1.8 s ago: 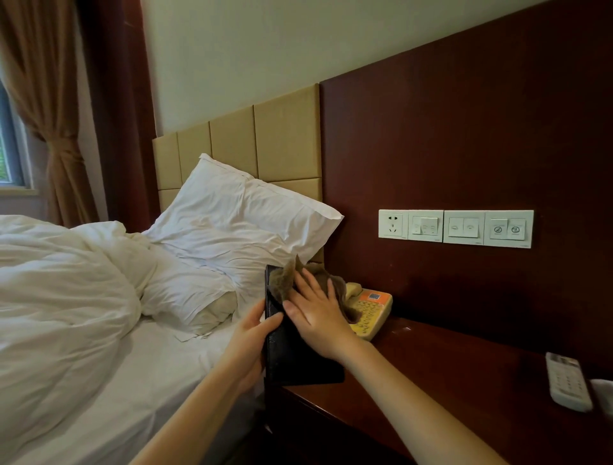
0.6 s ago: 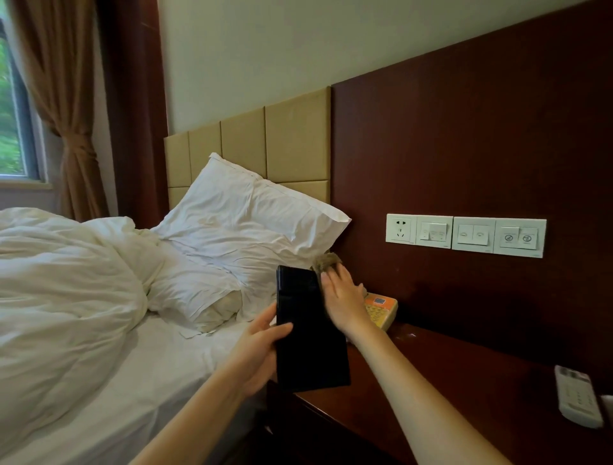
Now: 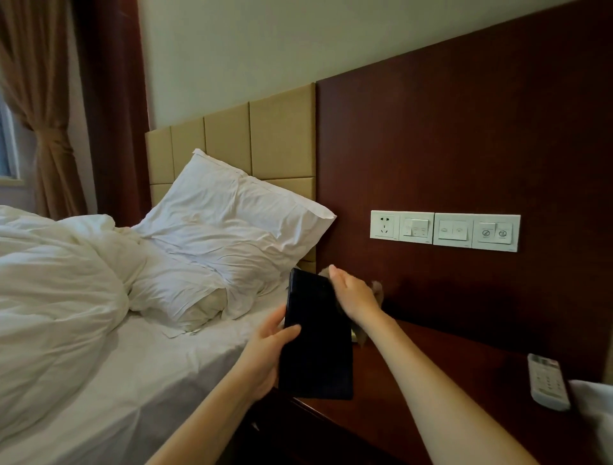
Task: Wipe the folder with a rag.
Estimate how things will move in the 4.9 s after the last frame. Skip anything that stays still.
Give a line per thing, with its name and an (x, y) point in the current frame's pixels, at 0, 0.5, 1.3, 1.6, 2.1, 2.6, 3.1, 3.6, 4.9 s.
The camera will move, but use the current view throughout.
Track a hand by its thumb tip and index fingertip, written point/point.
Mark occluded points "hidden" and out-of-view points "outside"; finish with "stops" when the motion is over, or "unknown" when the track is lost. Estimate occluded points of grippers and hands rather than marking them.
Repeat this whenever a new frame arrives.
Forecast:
black leather folder: (318, 337) (333, 323) (308, 282) (323, 278) (323, 292) (296, 286) (304, 265) (319, 294) (339, 369)
brown rag: (364, 295) (355, 281) (345, 332) (353, 296) (384, 293) (352, 303) (349, 261) (378, 272) (424, 415)
left hand: (303, 328)/(310, 302) (310, 305)/(314, 288) (288, 271)/(292, 261) (297, 263)/(302, 252) (263, 246)/(265, 258) (261, 252)/(263, 262) (253, 256)/(256, 267) (276, 268)/(274, 277) (335, 308)/(329, 311)
right hand: (331, 264)/(323, 273) (358, 253)/(348, 256) (347, 282)/(338, 289) (353, 255)/(341, 264) (361, 253)/(355, 259) (341, 258)/(331, 264) (350, 241)/(357, 239) (374, 248)/(381, 249) (353, 330)/(348, 332)

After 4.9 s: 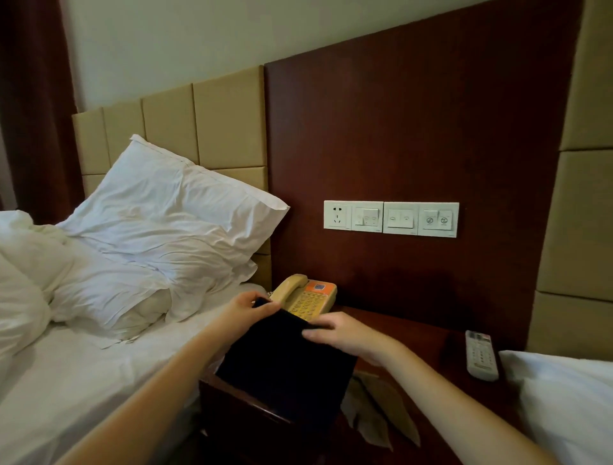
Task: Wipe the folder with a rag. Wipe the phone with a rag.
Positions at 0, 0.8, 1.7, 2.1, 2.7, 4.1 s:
black leather folder: (287, 366) (403, 343) (422, 351) (430, 354) (419, 354) (433, 346)
brown rag: (378, 407) (378, 407) (378, 407) (378, 407) (378, 407) (354, 330)
left hand: (283, 303)/(277, 307) (392, 353)/(376, 331) (406, 356)/(404, 338) (412, 357)/(407, 339) (372, 331)/(367, 315) (270, 306)/(256, 300)
right hand: (301, 324)/(297, 327) (425, 345)/(429, 339) (455, 356)/(452, 340) (456, 355)/(456, 337) (403, 324)/(405, 327) (333, 326)/(335, 314)

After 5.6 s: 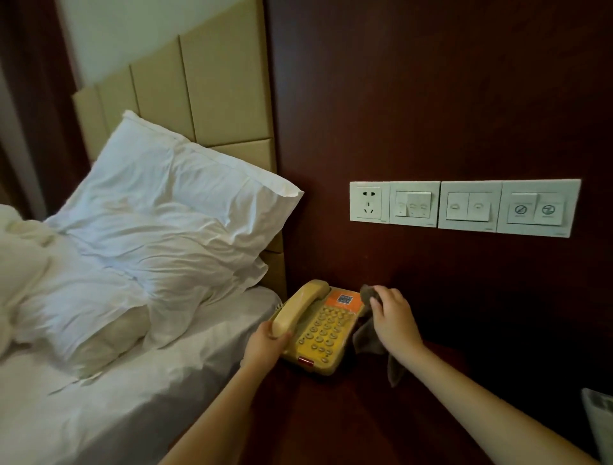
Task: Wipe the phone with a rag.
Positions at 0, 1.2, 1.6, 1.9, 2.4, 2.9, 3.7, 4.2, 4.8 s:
brown rag: (374, 334) (285, 312) (311, 288) (282, 312) (291, 309) (291, 319) (304, 331) (359, 314) (362, 314)
left hand: (291, 331)/(277, 320) (289, 341)/(281, 318) (293, 338)/(280, 320) (291, 342)/(281, 320) (290, 348)/(285, 327) (281, 347)/(280, 334) (289, 346)/(284, 328) (289, 345)/(280, 321) (290, 345)/(280, 322)
right hand: (372, 296)/(370, 285) (279, 324)/(265, 308) (297, 287)/(293, 279) (273, 321)/(262, 304) (271, 311)/(270, 296) (263, 327)/(261, 313) (295, 298)/(290, 298) (348, 312)/(348, 298) (347, 306)/(347, 297)

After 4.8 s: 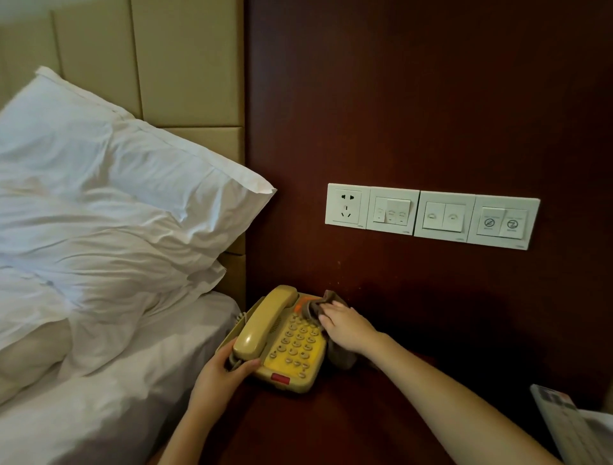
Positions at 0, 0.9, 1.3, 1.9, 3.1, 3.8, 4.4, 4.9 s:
brown rag: (332, 321) (306, 350) (317, 339) (303, 325) (334, 345) (313, 336) (280, 363) (323, 369)
yellow desk telephone: (281, 337) (281, 337) (281, 337) (281, 337) (282, 336) (252, 325) (209, 357) (158, 383)
left hand: (260, 360)/(246, 334) (255, 361)/(247, 334) (259, 358)/(247, 334) (258, 358)/(246, 334) (245, 342)/(239, 336) (218, 337)/(206, 337) (169, 357)/(185, 375) (89, 400)/(123, 394)
right hand: (319, 314)/(317, 304) (274, 370)/(271, 336) (309, 348)/(306, 325) (301, 338)/(293, 321) (326, 312)/(326, 321) (296, 322)/(297, 331) (259, 350)/(263, 364) (345, 316)/(337, 315)

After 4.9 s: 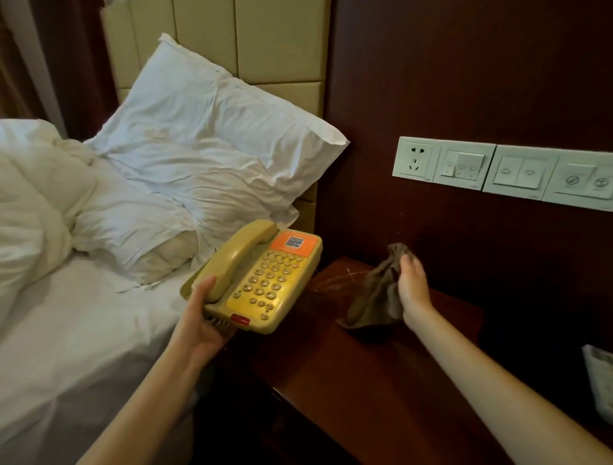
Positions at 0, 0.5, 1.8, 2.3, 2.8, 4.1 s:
brown rag: (375, 295) (278, 336) (382, 272) (333, 269) (320, 271) (381, 275)
yellow desk telephone: (257, 275) (249, 262) (241, 262) (246, 260) (255, 260) (285, 250)
left hand: (219, 274)/(233, 281) (204, 256)/(224, 262) (207, 256)/(230, 266) (208, 257)/(232, 262) (220, 258)/(244, 267) (261, 245)/(274, 252)
right hand: (400, 255)/(393, 256) (259, 362)/(248, 342) (373, 275)/(380, 268) (316, 277)/(318, 266) (291, 283)/(292, 274) (376, 279)/(383, 269)

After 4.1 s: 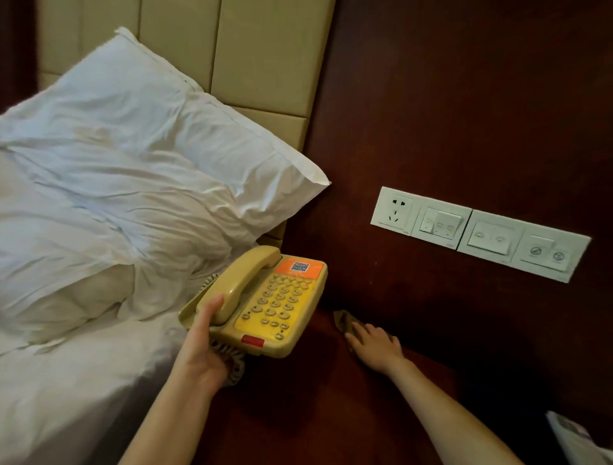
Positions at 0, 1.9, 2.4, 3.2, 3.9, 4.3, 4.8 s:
brown rag: (351, 328) (320, 331) (371, 342) (358, 333) (348, 326) (397, 348) (344, 323)
yellow desk telephone: (259, 301) (260, 298) (253, 295) (248, 297) (233, 294) (255, 298) (238, 296)
left hand: (229, 292)/(240, 299) (222, 294)/(252, 305) (216, 289)/(244, 298) (211, 291)/(235, 297) (194, 291)/(232, 295) (219, 292)/(249, 297) (201, 300)/(239, 295)
right hand: (348, 334)/(353, 321) (288, 350)/(295, 330) (363, 349)/(372, 334) (273, 334)/(269, 313) (346, 331)/(355, 318) (391, 349)/(407, 341) (332, 321)/(343, 314)

